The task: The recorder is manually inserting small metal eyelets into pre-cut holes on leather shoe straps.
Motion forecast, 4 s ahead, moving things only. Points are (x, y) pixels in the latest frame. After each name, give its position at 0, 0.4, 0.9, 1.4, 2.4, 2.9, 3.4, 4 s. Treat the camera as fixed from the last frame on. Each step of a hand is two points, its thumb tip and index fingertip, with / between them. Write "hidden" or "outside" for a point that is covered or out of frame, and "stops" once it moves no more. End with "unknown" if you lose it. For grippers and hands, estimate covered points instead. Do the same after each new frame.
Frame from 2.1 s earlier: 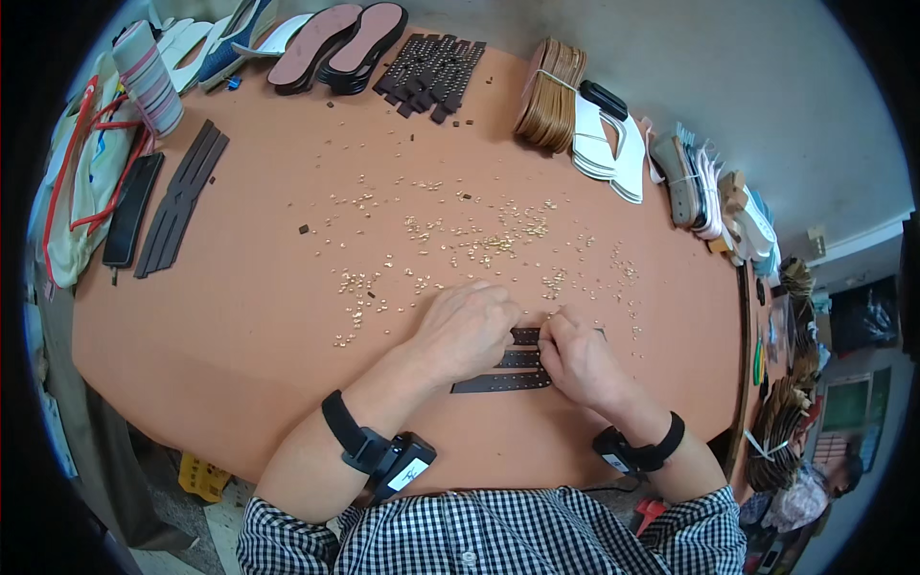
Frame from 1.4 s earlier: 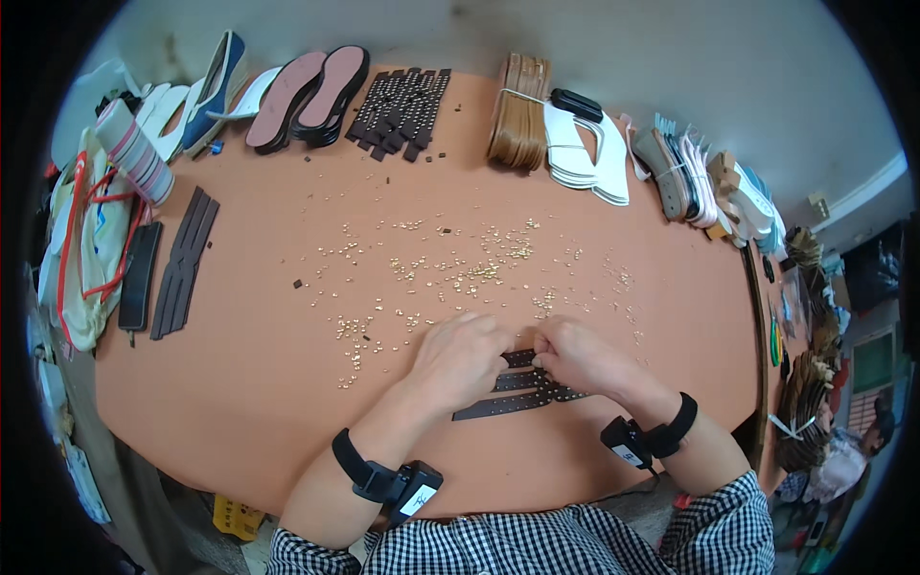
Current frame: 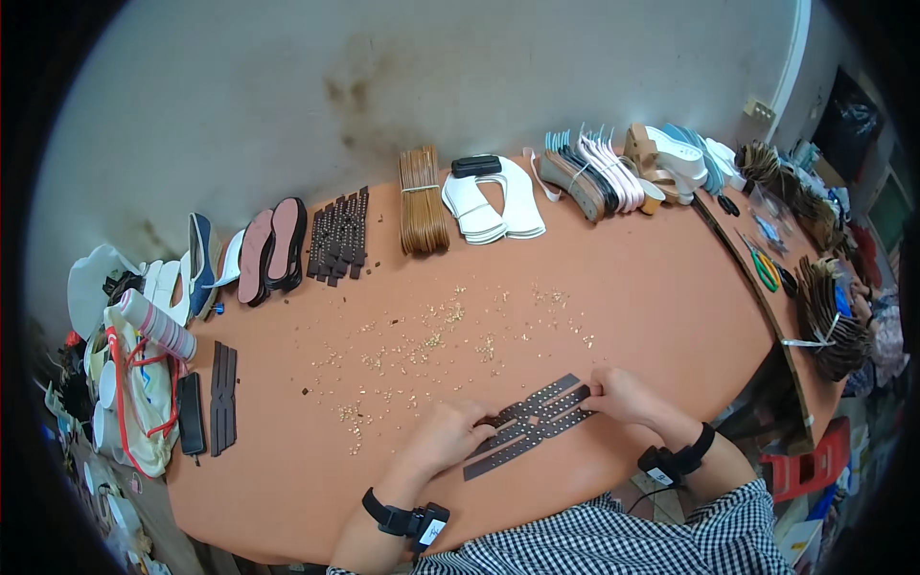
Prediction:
left hand: (490, 429)/(494, 413) (484, 429)/(486, 415) (470, 424)/(472, 412) (462, 411)/(463, 401) (464, 409)/(462, 400) (465, 407)/(464, 399) stops
right hand: (583, 405)/(598, 399) (586, 411)/(600, 406) (551, 358)/(552, 354) (542, 325)/(538, 324) (535, 333)/(533, 325) (531, 349)/(534, 342) (519, 409)/(518, 403) (522, 411)/(519, 404)

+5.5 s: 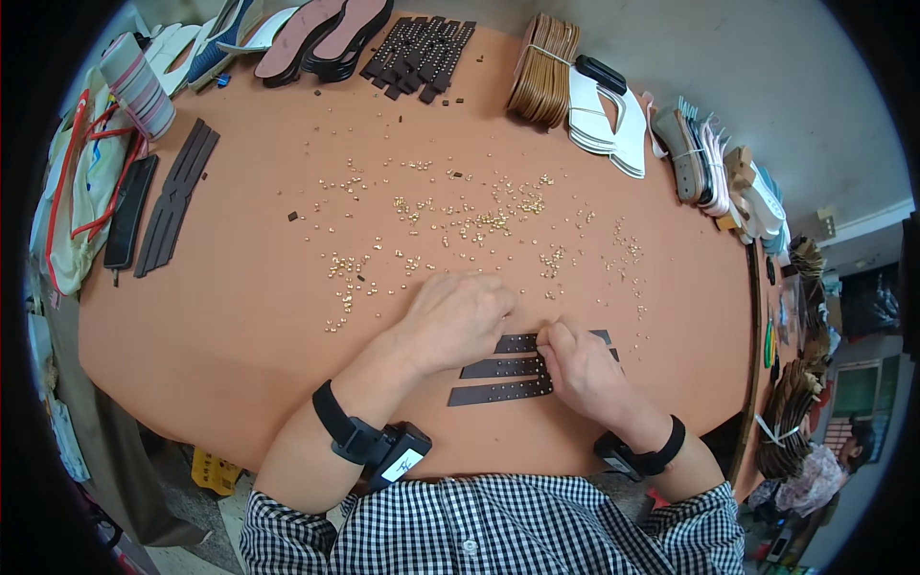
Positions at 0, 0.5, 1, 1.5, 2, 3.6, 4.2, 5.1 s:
right hand: (547, 350)/(548, 342) (548, 349)/(548, 342) (541, 346)/(547, 339) (533, 350)/(537, 341) (582, 231)/(577, 229) (594, 233)/(584, 228) (591, 233)/(584, 229) (587, 225)/(586, 220)

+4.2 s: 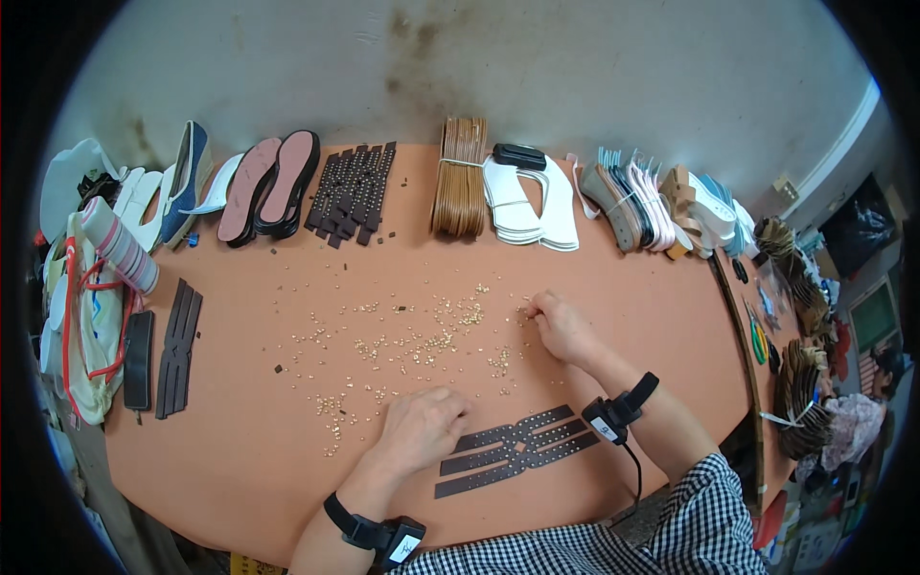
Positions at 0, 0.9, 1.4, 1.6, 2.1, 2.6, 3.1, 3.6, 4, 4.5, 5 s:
right hand: (539, 316)/(533, 313) (534, 309)/(534, 305) (531, 312)/(527, 307) (534, 308)/(530, 301) (528, 415)/(530, 410) (508, 437)/(510, 427) (503, 441)/(506, 431) (499, 437)/(504, 428) (496, 433)/(498, 424) (505, 357)/(510, 349) (531, 348)/(526, 342)

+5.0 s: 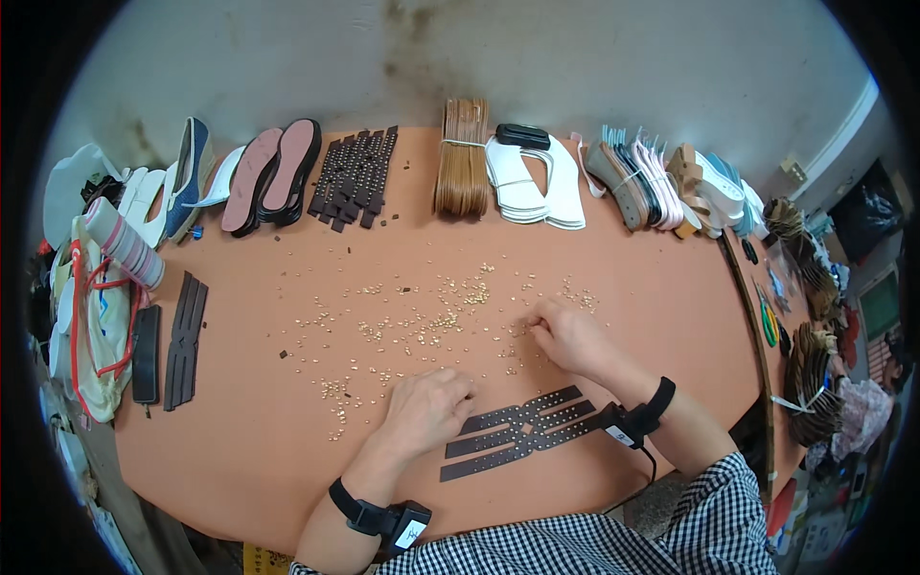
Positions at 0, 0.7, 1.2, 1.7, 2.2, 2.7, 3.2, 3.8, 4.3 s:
left hand: (467, 401)/(467, 393) (472, 402)/(471, 393) (467, 401)/(467, 392) (469, 402)/(471, 395) (480, 416)/(479, 404) stops
right hand: (541, 327)/(536, 322) (522, 322)/(522, 316) (515, 324)/(518, 319) (527, 381)/(530, 373) (527, 409)/(525, 399) stops

